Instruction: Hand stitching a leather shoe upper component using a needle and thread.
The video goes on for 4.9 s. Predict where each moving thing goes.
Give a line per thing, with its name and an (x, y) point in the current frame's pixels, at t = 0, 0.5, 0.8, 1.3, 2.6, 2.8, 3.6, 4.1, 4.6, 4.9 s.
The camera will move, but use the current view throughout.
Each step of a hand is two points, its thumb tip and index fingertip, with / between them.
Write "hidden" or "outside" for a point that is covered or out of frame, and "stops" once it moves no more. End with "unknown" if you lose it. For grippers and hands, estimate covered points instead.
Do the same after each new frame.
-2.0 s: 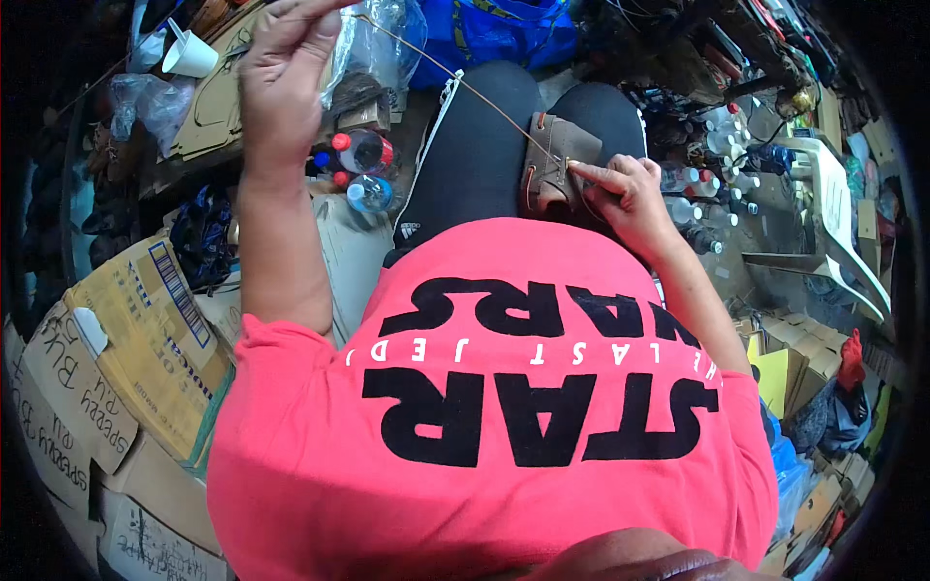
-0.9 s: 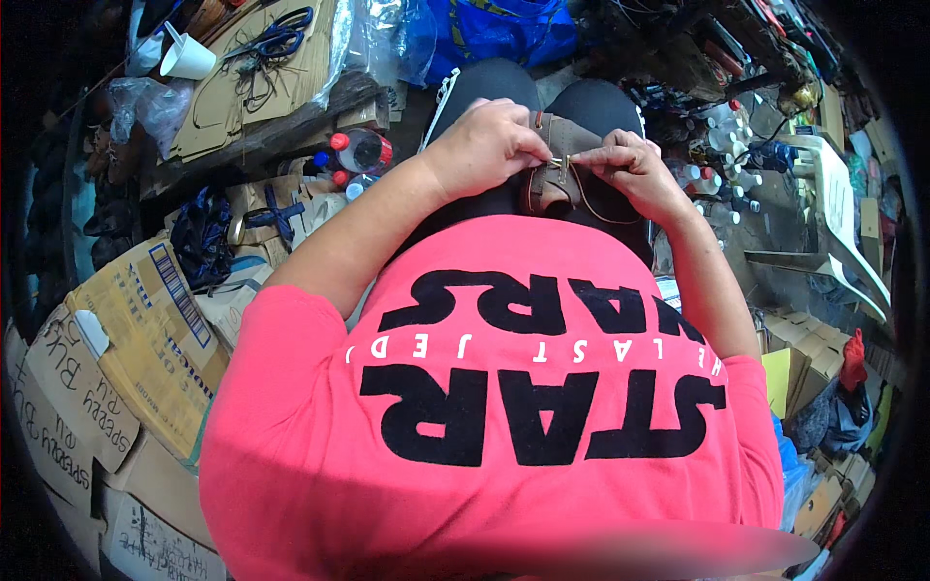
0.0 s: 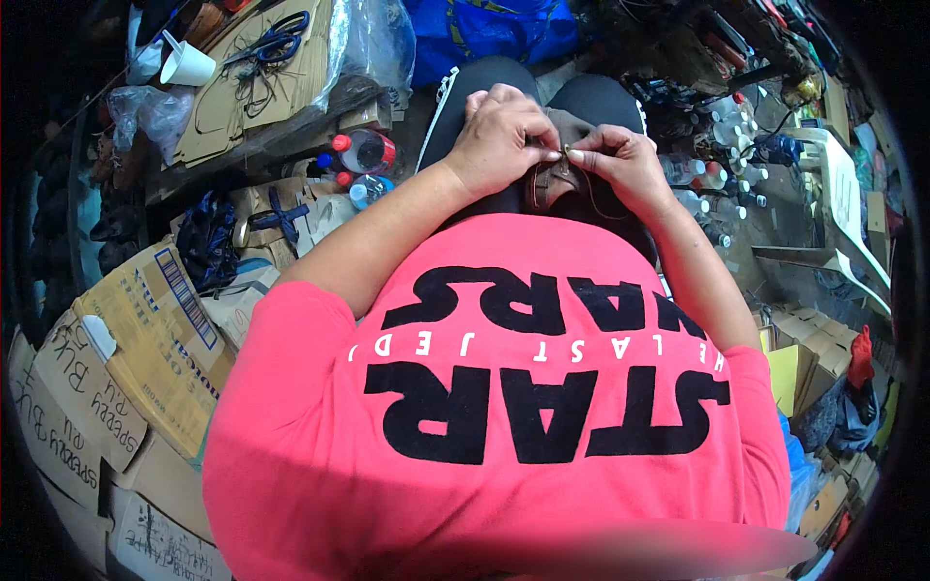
tan thread with needles: (565, 155) (570, 165) (554, 149) (545, 149) (581, 160) (580, 158) (575, 157) (570, 159) stops
left hand: (552, 155)/(547, 144) (540, 150)/(546, 150) (415, 128)/(425, 125) (375, 68)/(377, 76) (559, 142)/(568, 113) (561, 141)/(569, 111) (560, 141)/(569, 111) (546, 121)/(556, 105) (532, 151)/(540, 146) (536, 150)/(543, 147)
right hand: (573, 154)/(576, 149) (587, 162)/(590, 159) (646, 168)/(644, 164) (675, 104)/(672, 119) (625, 184)/(621, 175) (615, 168)/(611, 156) (605, 160)/(600, 149) (593, 175)/(590, 161) (608, 164)/(587, 153) (606, 163)/(586, 152)

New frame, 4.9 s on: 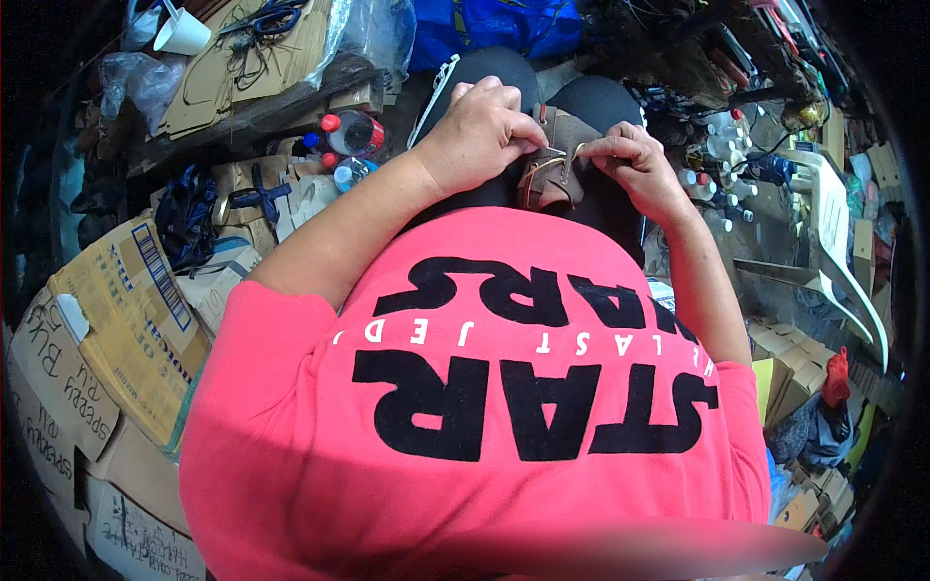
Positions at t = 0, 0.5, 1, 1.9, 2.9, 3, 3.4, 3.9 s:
left hand: (531, 146)/(539, 143) (519, 154)/(541, 149) (531, 154)/(538, 142) (533, 153)/(536, 143) (431, 127)/(437, 125) (414, 122)/(419, 119) (405, 34)/(427, 50) (513, 106)/(533, 77)
right hand: (601, 165)/(581, 152) (593, 169)/(580, 153) (582, 166)/(576, 145) (578, 166)/(574, 145) (635, 166)/(631, 163) (645, 165)/(642, 163) (668, 110)/(655, 114) (629, 131)/(615, 107)

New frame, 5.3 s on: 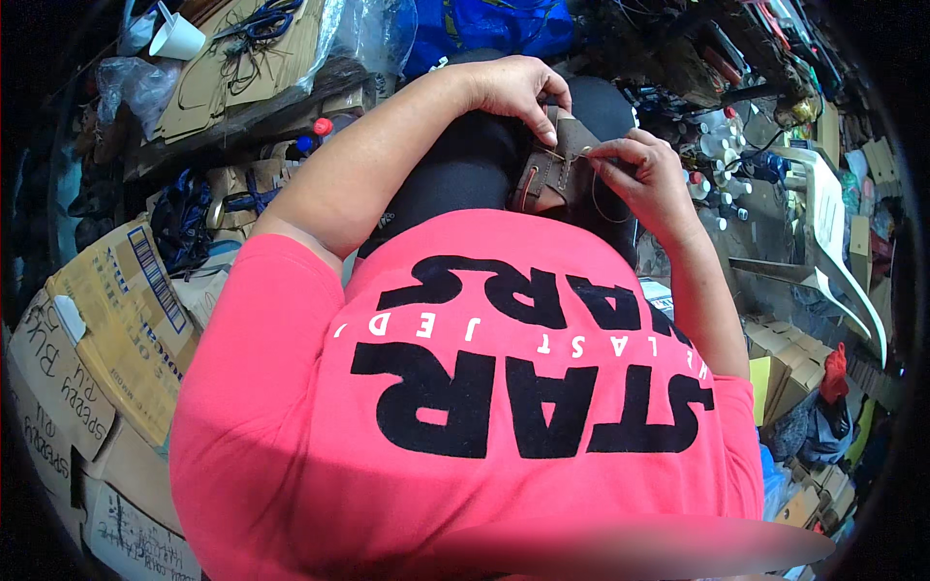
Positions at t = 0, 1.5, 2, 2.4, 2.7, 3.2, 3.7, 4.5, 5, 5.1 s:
tan thread with needles: (577, 155) (562, 153) (564, 152) (557, 150) (555, 147) (553, 149) (553, 152) (548, 146) (561, 147) (560, 146)
left hand: (545, 144)/(558, 119) (523, 147)/(539, 144) (519, 151)/(544, 148) (519, 149)/(537, 143) (537, 150)/(534, 139) (515, 150)/(510, 143) (463, 143)/(476, 143) (395, 63)/(399, 62) (536, 132)/(554, 105) (536, 133)/(553, 106)
right hand: (600, 165)/(596, 153) (596, 161)/(575, 148) (588, 165)/(572, 150) (578, 164)/(567, 145) (563, 153)/(562, 137) (586, 155)/(591, 154) (609, 164)/(604, 160) (683, 157)/(675, 149) (591, 159)/(589, 147) (588, 159)/(587, 147)

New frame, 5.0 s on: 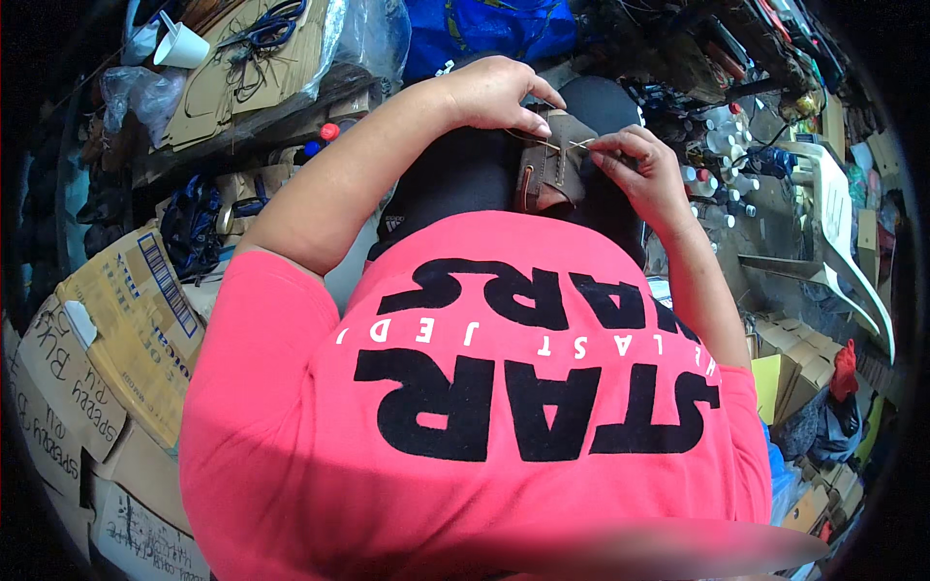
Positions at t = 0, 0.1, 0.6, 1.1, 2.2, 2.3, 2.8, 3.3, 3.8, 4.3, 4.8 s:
left hand: (541, 132)/(558, 105) (541, 134)/(557, 107) (542, 136)/(556, 107) (546, 135)/(554, 107) (521, 135)/(536, 133) (522, 137)/(538, 136) (513, 138)/(535, 134) (528, 148)/(540, 136) (523, 139)/(544, 136) (524, 135)/(548, 134) (537, 142)/(552, 136)
right hand: (596, 158)/(594, 146) (593, 158)/(592, 146) (594, 156)/(587, 145) (575, 154)/(578, 143) (596, 153)/(574, 143) (594, 156)/(574, 145) (589, 157)/(571, 143) (588, 150)/(583, 136) (585, 142)/(587, 135) (600, 147)/(602, 138) (598, 120)/(593, 111)

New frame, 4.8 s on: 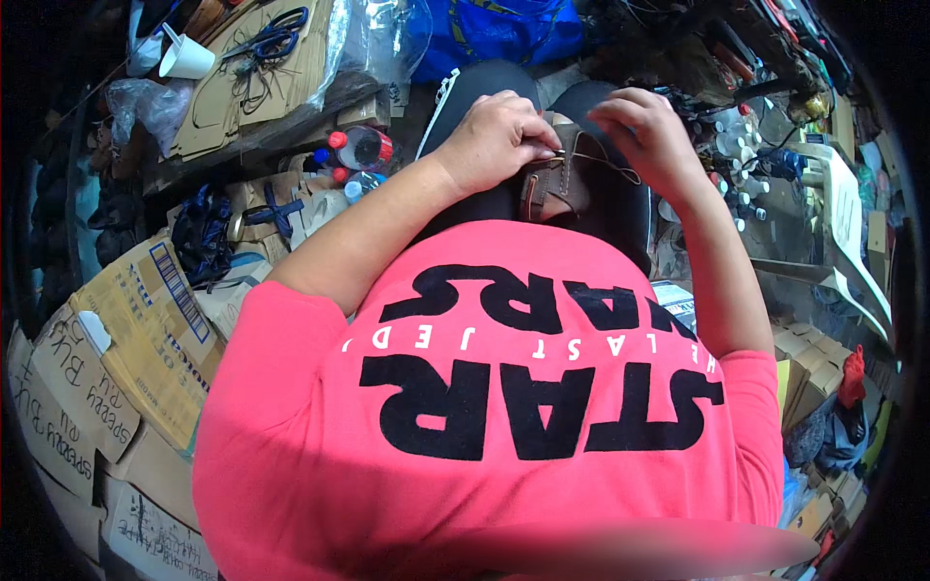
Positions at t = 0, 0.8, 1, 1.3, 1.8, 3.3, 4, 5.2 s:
brown leather shoe upper: (555, 167) (558, 169) (556, 167) (554, 171) (555, 173) (567, 181) (564, 180) (554, 177)
tan thread with needles: (577, 154) (574, 163) (564, 153) (566, 161) (543, 146) (579, 172) (563, 169) (561, 167)
left hand: (542, 150)/(556, 144) (549, 151)/(549, 142) (525, 148)/(523, 141) (536, 158)/(536, 158) (408, 83)/(411, 85) (559, 162)/(569, 134) (558, 160)/(569, 135) (522, 156)/(533, 153)
right hand: (603, 127)/(598, 118) (576, 156)/(581, 154) (593, 163)/(603, 162) (583, 166)/(579, 161) (667, 119)/(650, 117) (639, 193)/(633, 177) (608, 181)/(602, 166) (612, 173)/(584, 161)

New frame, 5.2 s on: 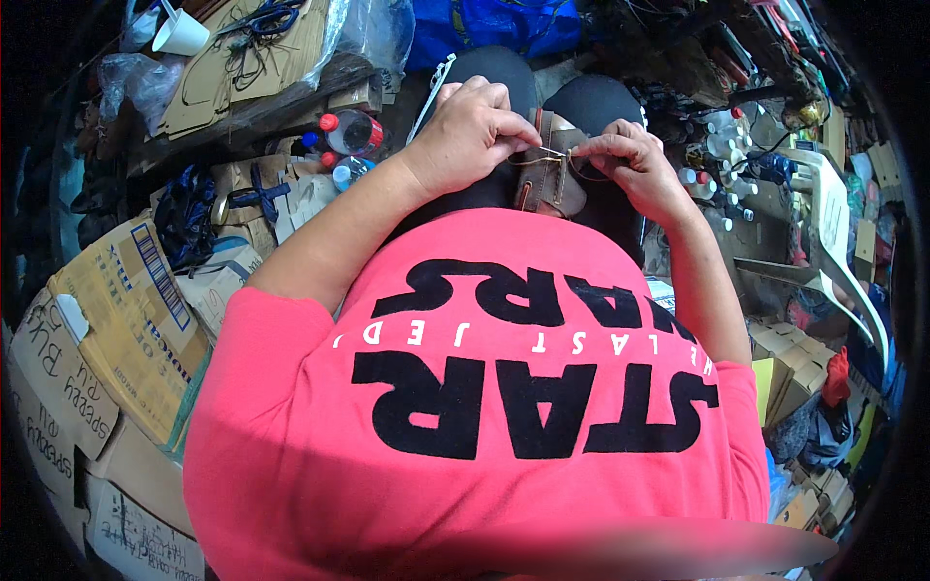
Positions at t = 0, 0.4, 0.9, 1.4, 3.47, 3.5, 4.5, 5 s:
left hand: (521, 143)/(533, 141) (518, 141)/(531, 140) (525, 147)/(541, 146) (522, 147)/(540, 146) (406, 64)/(403, 67) (427, 68)/(429, 66) (545, 136)/(558, 111) (552, 129)/(561, 107)
right hand: (609, 166)/(582, 152) (599, 163)/(578, 153) (592, 165)/(576, 152) (587, 165)/(572, 150) (694, 145)/(685, 141) (682, 146)/(673, 137) (596, 159)/(588, 144) (578, 159)/(582, 148)

